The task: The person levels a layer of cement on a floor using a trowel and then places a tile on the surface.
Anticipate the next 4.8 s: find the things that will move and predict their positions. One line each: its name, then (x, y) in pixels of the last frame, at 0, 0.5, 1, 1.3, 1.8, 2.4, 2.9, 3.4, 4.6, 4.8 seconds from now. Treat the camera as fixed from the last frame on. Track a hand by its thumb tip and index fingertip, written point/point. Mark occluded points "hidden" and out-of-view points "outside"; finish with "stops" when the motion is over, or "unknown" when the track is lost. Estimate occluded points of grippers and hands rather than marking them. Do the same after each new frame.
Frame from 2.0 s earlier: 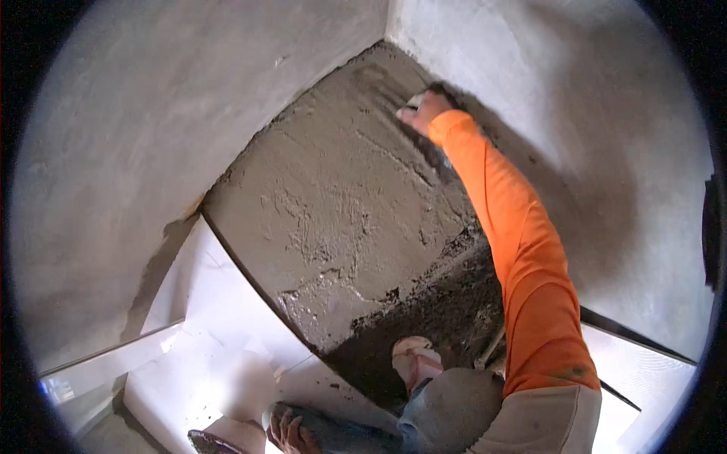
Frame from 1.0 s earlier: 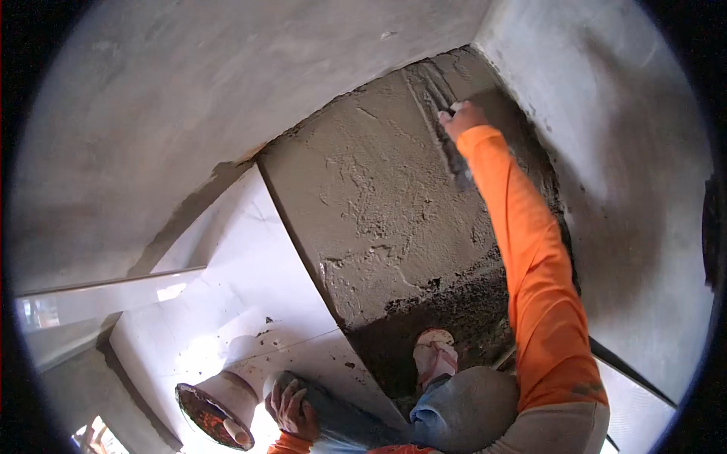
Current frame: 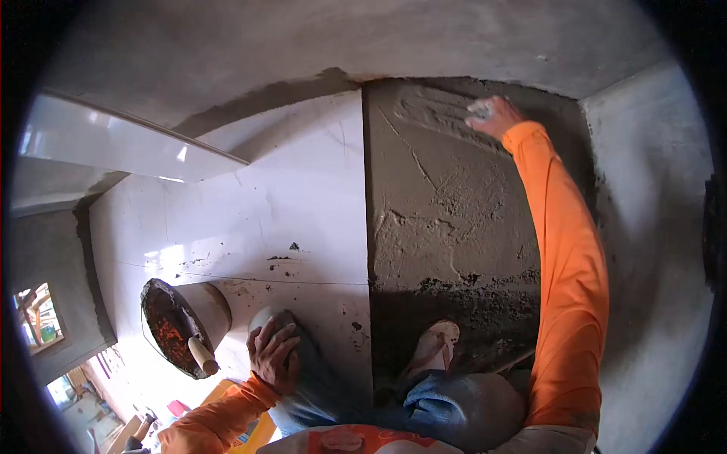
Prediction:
rectangular finishing trowel: (458, 117) (442, 242) (443, 261) (460, 221) (449, 258) (489, 271) (489, 262) (493, 259) (468, 262) (476, 260)
right hand: (469, 123)/(475, 109) (448, 251)/(453, 232) (441, 276)/(446, 262) (462, 233)/(473, 220) (454, 264)/(460, 251) (498, 281)/(507, 266) (494, 271)/(501, 254) (497, 266)/(503, 248) (472, 270)/(478, 251) (478, 267)/(484, 252)

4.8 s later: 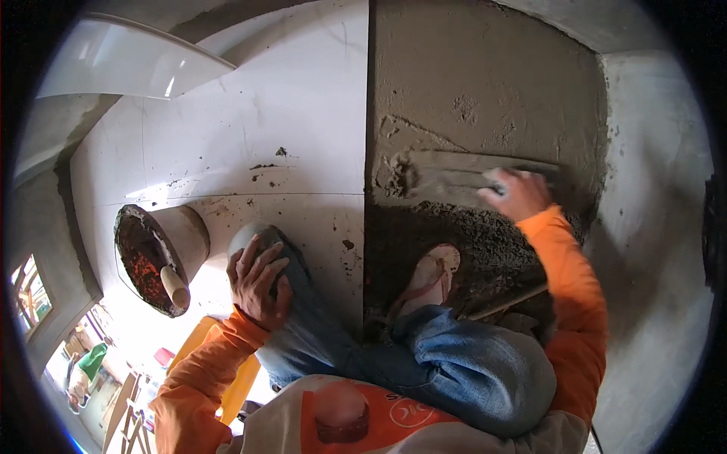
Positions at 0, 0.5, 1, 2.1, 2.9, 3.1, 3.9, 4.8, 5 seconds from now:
rectangular finishing trowel: (483, 182) (452, 185) (453, 188) (448, 188) (443, 167) (456, 116) (442, 200) (449, 177) (456, 130)
left hand: (279, 281)/(282, 262) (279, 282)/(281, 262) (278, 282)/(281, 262) (350, 241)/(333, 202) (342, 246)/(339, 223) (284, 250)/(281, 225) (262, 258)/(262, 239) stops
right hand: (485, 189)/(492, 175) (457, 192)/(463, 174) (455, 196)/(461, 181) (457, 199)/(462, 181) (449, 178)/(455, 161) (465, 123)/(474, 108) (446, 212)/(452, 193) (452, 190)/(456, 171) (466, 147)/(474, 133)

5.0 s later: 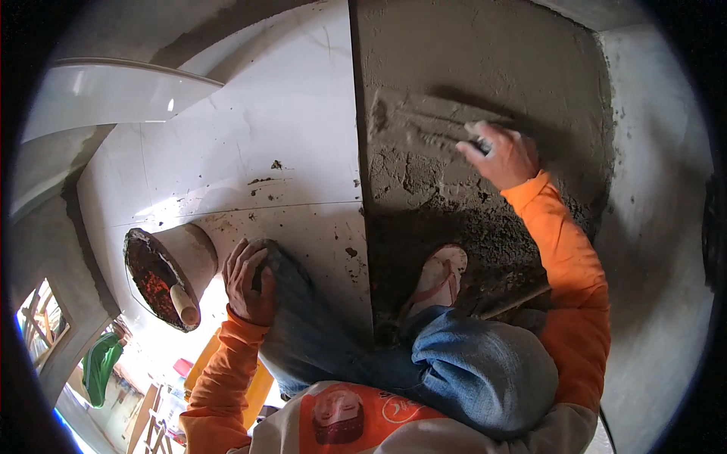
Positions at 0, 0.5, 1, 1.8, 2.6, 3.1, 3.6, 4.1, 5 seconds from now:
rectangular finishing trowel: (452, 128) (437, 77) (557, 101) (556, 247) (524, 286) (166, 322) (252, 229) (518, 241) (473, 186)
pointed trowel with wooden handle: (177, 292) (177, 292) (177, 292) (177, 292) (177, 292) (177, 292) (177, 276) (247, 310) (388, 257)
left hand: (266, 271)/(263, 252) (266, 270)/(264, 252) (269, 271)/(266, 253) (275, 280)/(275, 257) (297, 255)/(290, 227) (271, 338)/(252, 318) (182, 271)/(184, 263) (282, 404)/(248, 361) (371, 317)/(370, 274)
right hand: (463, 145)/(470, 129) (444, 86)/(454, 70) (557, 101)/(574, 100) (540, 258)/(562, 249) (509, 315)/(524, 304) (174, 338)/(148, 311) (301, 287)/(351, 241) (512, 300)/(528, 275) (465, 210)/(492, 193)

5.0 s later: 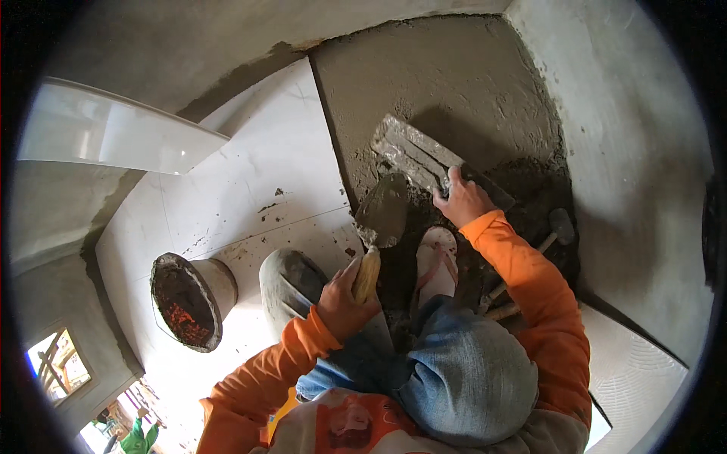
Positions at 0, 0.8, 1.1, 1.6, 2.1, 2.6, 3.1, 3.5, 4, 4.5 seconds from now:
rectangular finishing trowel: (437, 170) (458, 172) (447, 166) (435, 168) (411, 179) (431, 143) (420, 166) (420, 160) (437, 63) (404, 142)
pointed trowel with wooden handle: (376, 233) (377, 225) (371, 212) (357, 233) (169, 337) (197, 330) stops
left hand: (374, 290)/(363, 248) (365, 298)/(356, 255) (331, 268)/(331, 245) (309, 289)/(315, 260) (207, 360)/(191, 355) (214, 349)/(207, 347) (298, 283)/(278, 255) (297, 259)/(284, 239) (294, 260)/(282, 240) (291, 262)/(281, 242)
right hand: (437, 191)/(455, 171) (455, 199)/(475, 187) (461, 211)/(485, 198) (437, 190)/(453, 173) (417, 182)/(433, 169) (440, 154)/(461, 145) (429, 171)/(437, 154) (430, 173)/(439, 159) (443, 73)/(461, 68) (400, 165)/(422, 157)

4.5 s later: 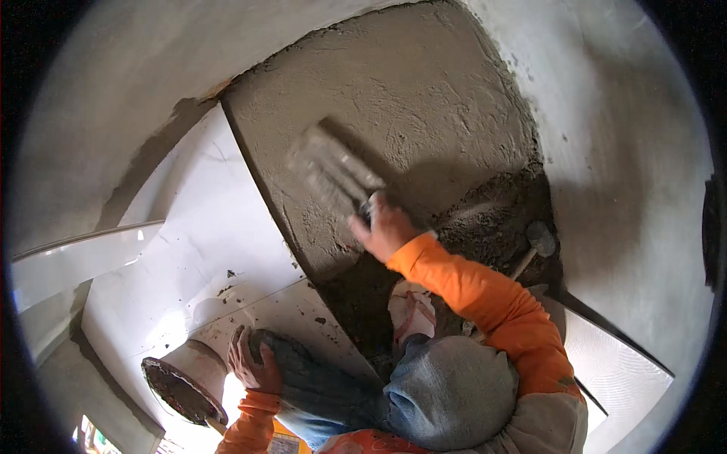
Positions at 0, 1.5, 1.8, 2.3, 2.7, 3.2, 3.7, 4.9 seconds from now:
rectangular finishing trowel: (350, 187) (505, 189) (462, 293) (463, 279) (497, 239) (516, 216) (489, 168) (520, 179)
right hand: (350, 220)/(374, 198) (503, 197)/(525, 196) (466, 315)/(482, 307) (475, 286)/(487, 285) (495, 239)/(515, 243) (521, 226)/(538, 228) (496, 169)/(512, 170) (523, 173)/(537, 172)

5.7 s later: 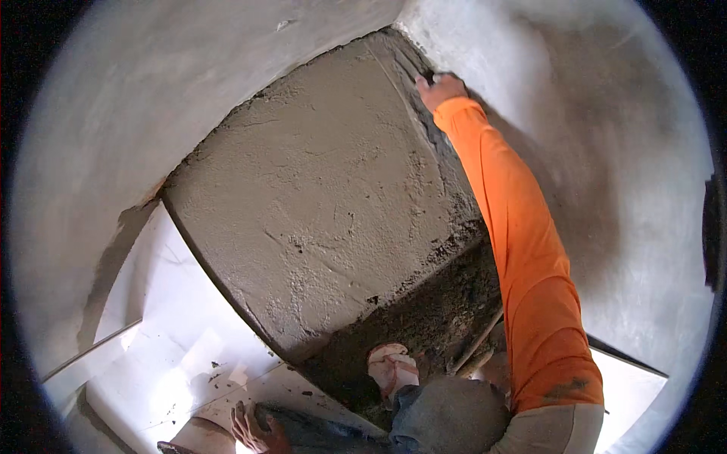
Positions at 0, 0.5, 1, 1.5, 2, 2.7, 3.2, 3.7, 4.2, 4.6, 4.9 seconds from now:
rectangular finishing trowel: (423, 91) (335, 161) (410, 101) (285, 235) (422, 110) (435, 194) (475, 184) (460, 301) (454, 266) (446, 247) (449, 259)
left hand: (269, 415)/(252, 407) (264, 417)/(247, 407) (262, 423)/(245, 409) (262, 420)/(244, 409) (265, 419)/(244, 409) (260, 430)/(242, 416) (259, 430)/(243, 415) (259, 426)/(242, 411) (257, 424)/(239, 409) (259, 424)/(244, 408) (263, 423)/(247, 408)
right hand: (417, 77)/(438, 84) (333, 170)/(353, 166) (404, 96)/(427, 95) (282, 242)/(298, 223) (423, 105)/(440, 111) (434, 197)/(453, 189) (476, 177)/(493, 174) (470, 311)/(462, 301) (469, 267)/(453, 269) (467, 243)/(444, 262) (469, 252)/(446, 279)

